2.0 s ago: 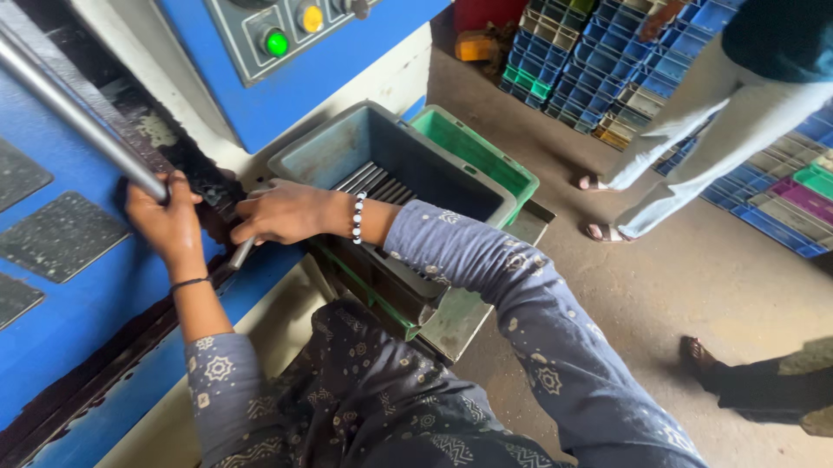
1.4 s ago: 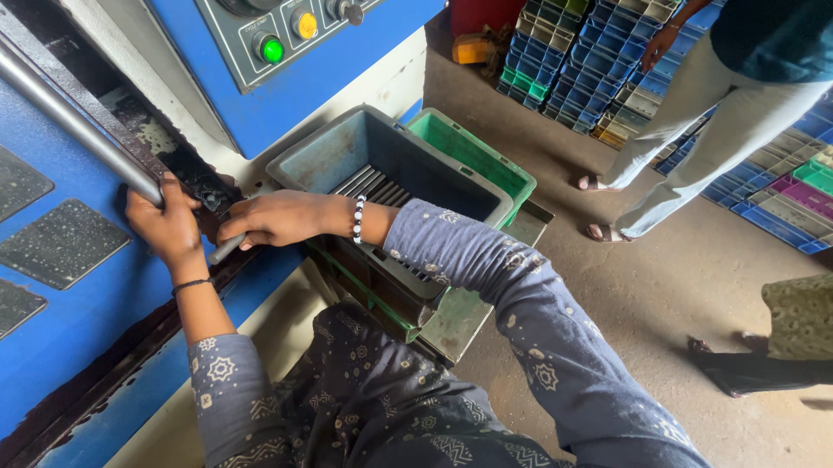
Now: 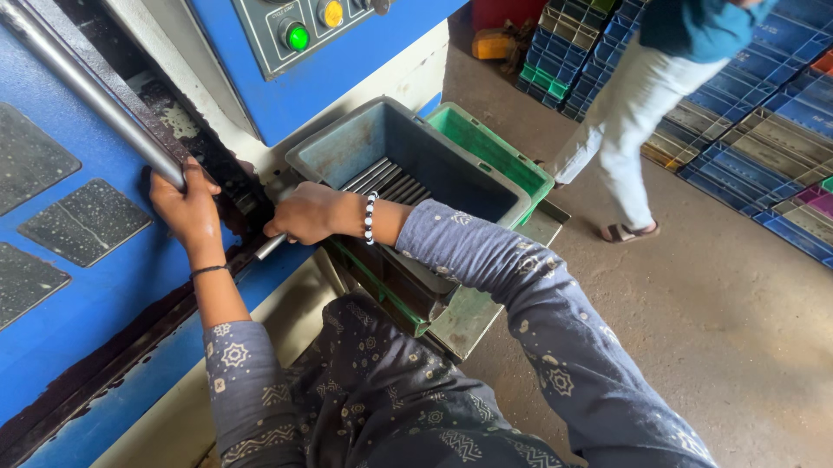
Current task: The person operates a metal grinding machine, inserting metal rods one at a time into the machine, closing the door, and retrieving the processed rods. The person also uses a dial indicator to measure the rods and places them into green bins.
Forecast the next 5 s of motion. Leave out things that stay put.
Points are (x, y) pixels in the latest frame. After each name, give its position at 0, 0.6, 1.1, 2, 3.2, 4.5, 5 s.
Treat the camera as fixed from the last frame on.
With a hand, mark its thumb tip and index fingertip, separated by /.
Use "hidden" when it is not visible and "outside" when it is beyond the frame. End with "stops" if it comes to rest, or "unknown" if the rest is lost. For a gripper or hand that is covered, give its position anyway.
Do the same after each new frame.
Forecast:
blue sliding door with wet windows: (78, 208) (78, 208) (78, 208) (78, 208) (78, 208) outside outside
steel rod: (273, 244) (267, 242) (266, 235) (275, 228) (269, 180) (166, 232) (95, 248)
left hand: (190, 159)/(190, 163) (192, 160)/(190, 161) (195, 160)/(192, 165) (220, 179)/(178, 157) (209, 199)/(195, 193) (169, 241)/(147, 222) (63, 275)/(64, 283)
right hand: (289, 243)/(272, 236) (286, 241)/(275, 234) (283, 238)/(265, 227) (288, 233)/(264, 223) (269, 193)/(276, 182) (156, 232)/(158, 232) (91, 269)/(84, 262)

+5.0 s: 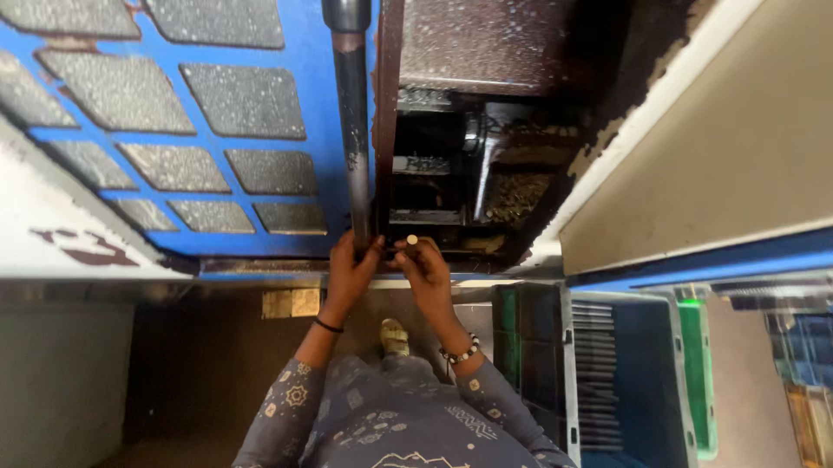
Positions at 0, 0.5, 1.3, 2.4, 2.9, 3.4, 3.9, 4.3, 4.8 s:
blue sliding door with wet windows: (169, 137) (248, 152) (248, 152) hidden hidden hidden hidden hidden hidden
steel rod: (411, 244) (328, 267) outside outside outside outside outside outside outside
left hand: (380, 238)/(375, 238) (335, 289)/(318, 257) outside outside outside outside outside outside outside
right hand: (400, 257)/(399, 247) (331, 282)/(328, 263) outside outside outside outside outside outside outside

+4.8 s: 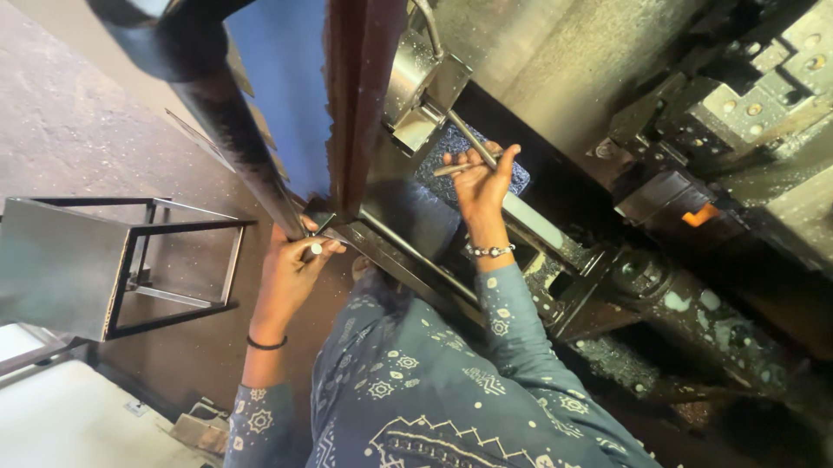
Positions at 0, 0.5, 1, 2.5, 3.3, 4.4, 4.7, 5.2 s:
blue sliding door with yellowish windows: (286, 110) (275, 104) (264, 104) (306, 165) (306, 207) (285, 309) (285, 309) hidden
steel rod: (312, 252) (313, 254) (317, 250) (311, 220) (365, 214) (215, 461) (125, 454) outside
steel rod: (459, 168) (481, 156) (445, 145) (449, 142) hidden hidden hidden hidden
machined steel rod: (471, 138) (461, 129) (449, 122) outside outside hidden hidden hidden
left hand: (337, 245)/(337, 242) (338, 246)/(337, 241) (335, 244)/(335, 237) (335, 226)/(331, 228) (383, 228)/(387, 217) (200, 440)/(231, 426) (82, 463)/(102, 441) outside
right hand: (524, 146)/(490, 146) (499, 135)/(487, 143) (463, 109)/(452, 117) (536, 456)/(538, 420) outside (296, 425)/(297, 402) (167, 456)/(175, 447) outside

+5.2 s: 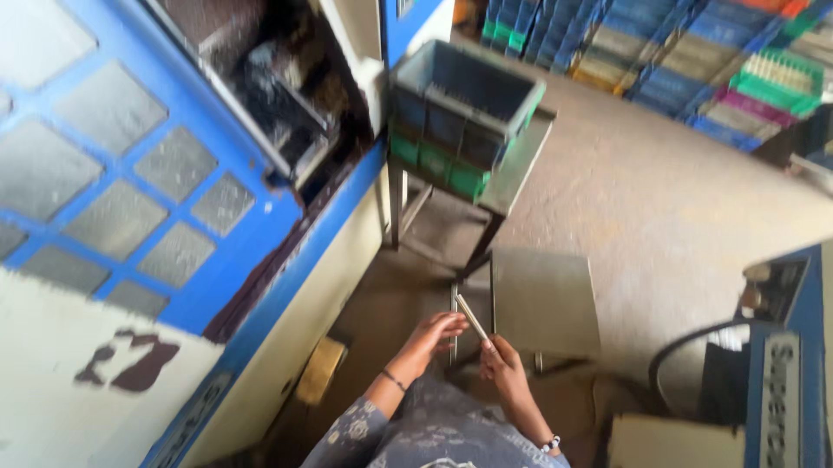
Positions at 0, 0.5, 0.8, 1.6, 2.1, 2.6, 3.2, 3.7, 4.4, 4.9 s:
blue sliding door with wet windows: (104, 182) (104, 182) (104, 182) (42, 179) (124, 112) (130, 131) (126, 138) (60, 176) (58, 194) (55, 197)
steel rod: (474, 321) (409, 205) (327, 162) (244, 250) (266, 228) (269, 191) (261, 172) (257, 200) (239, 241) (234, 250)
left hand: (449, 317)/(458, 320) (327, 218)/(322, 212) (286, 166)/(263, 154) (284, 162)/(276, 167) (305, 129)/(297, 132) (324, 117)/(314, 119) (331, 105)/(319, 104) (313, 123)/(301, 123) (289, 145)/(280, 148) (292, 146)/(281, 148)
right hand: (486, 343)/(480, 350) (404, 211)/(398, 208) (305, 172)/(298, 166) (258, 253)/(247, 253) (283, 227)/(270, 226) (282, 195)/(287, 195) (278, 181)/(275, 176) (269, 204)/(264, 201) (253, 246)/(246, 242) (250, 255)/(239, 247)

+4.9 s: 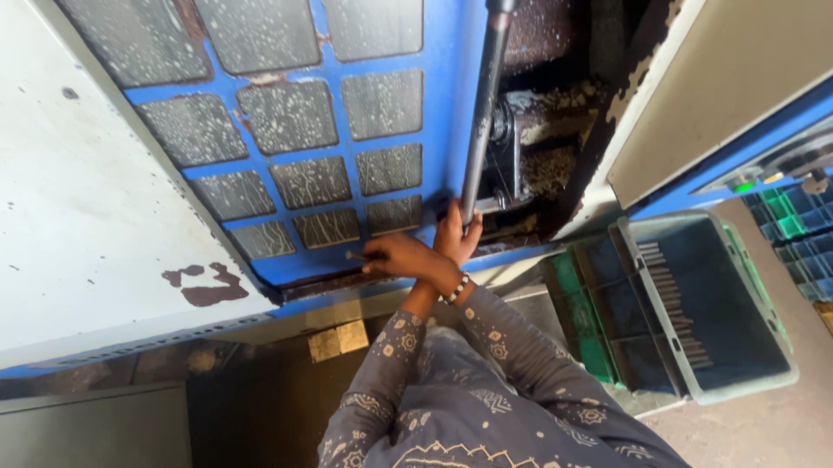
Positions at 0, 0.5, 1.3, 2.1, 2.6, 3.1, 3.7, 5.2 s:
blue sliding door with wet windows: (273, 156) (251, 168) (210, 200) (226, 220) (222, 227) (246, 177) (223, 112) (222, 226)
steel rod: (361, 256) (362, 262) (420, 214) (369, 169) (353, 175) hidden hidden (345, 150)
machined steel rod: hidden hidden (351, 129) (351, 129) (350, 131) (335, 136) (340, 174) (773, 255)
left hand: (480, 215)/(470, 209) (467, 217)/(459, 211) (331, 236)/(323, 241) (297, 246)/(289, 244) (296, 250)/(289, 249) (301, 251)/(291, 251) (307, 246)/(291, 242) (278, 245)/(267, 238)
right hand: (367, 272)/(366, 256) (365, 276)/(358, 262) (403, 174)/(393, 193) (387, 128)/(368, 146) (352, 139)/(345, 155) (345, 163)/(358, 150) (329, 169)/(354, 140) (681, 257)/(690, 227)

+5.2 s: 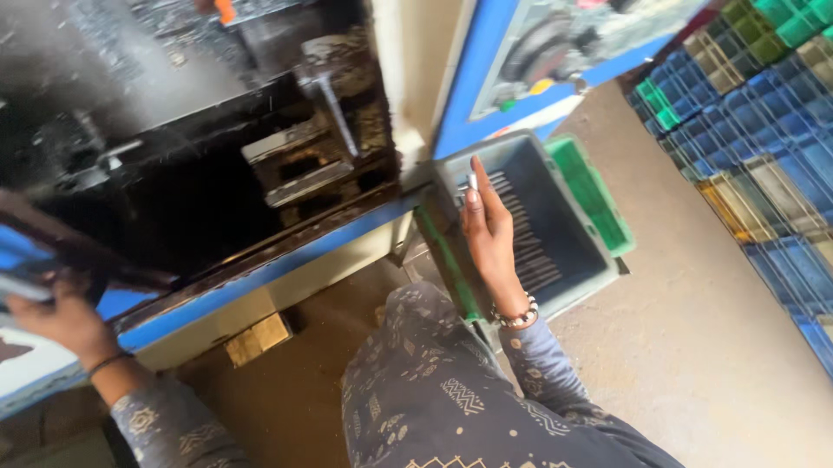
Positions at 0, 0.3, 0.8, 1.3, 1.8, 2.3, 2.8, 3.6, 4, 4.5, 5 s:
blue sliding door with wet windows: (39, 266) (50, 251) (91, 190) (149, 157) (197, 125) (197, 125) (197, 125) hidden hidden hidden hidden
machined steel rod: (471, 185) (535, 134) (539, 115) (506, 118) (225, 341) outside outside outside hidden outside outside
left hand: (70, 279)/(48, 276) (96, 254)/(78, 249) (277, 194)/(259, 194) (382, 173)/(364, 156) (284, 334)/(282, 317) outside outside outside outside outside outside
right hand: (468, 192)/(476, 157) (484, 151)/(495, 113) (489, 164)/(504, 122) (492, 170)/(487, 153) (302, 327)/(288, 310) outside outside outside outside outside outside

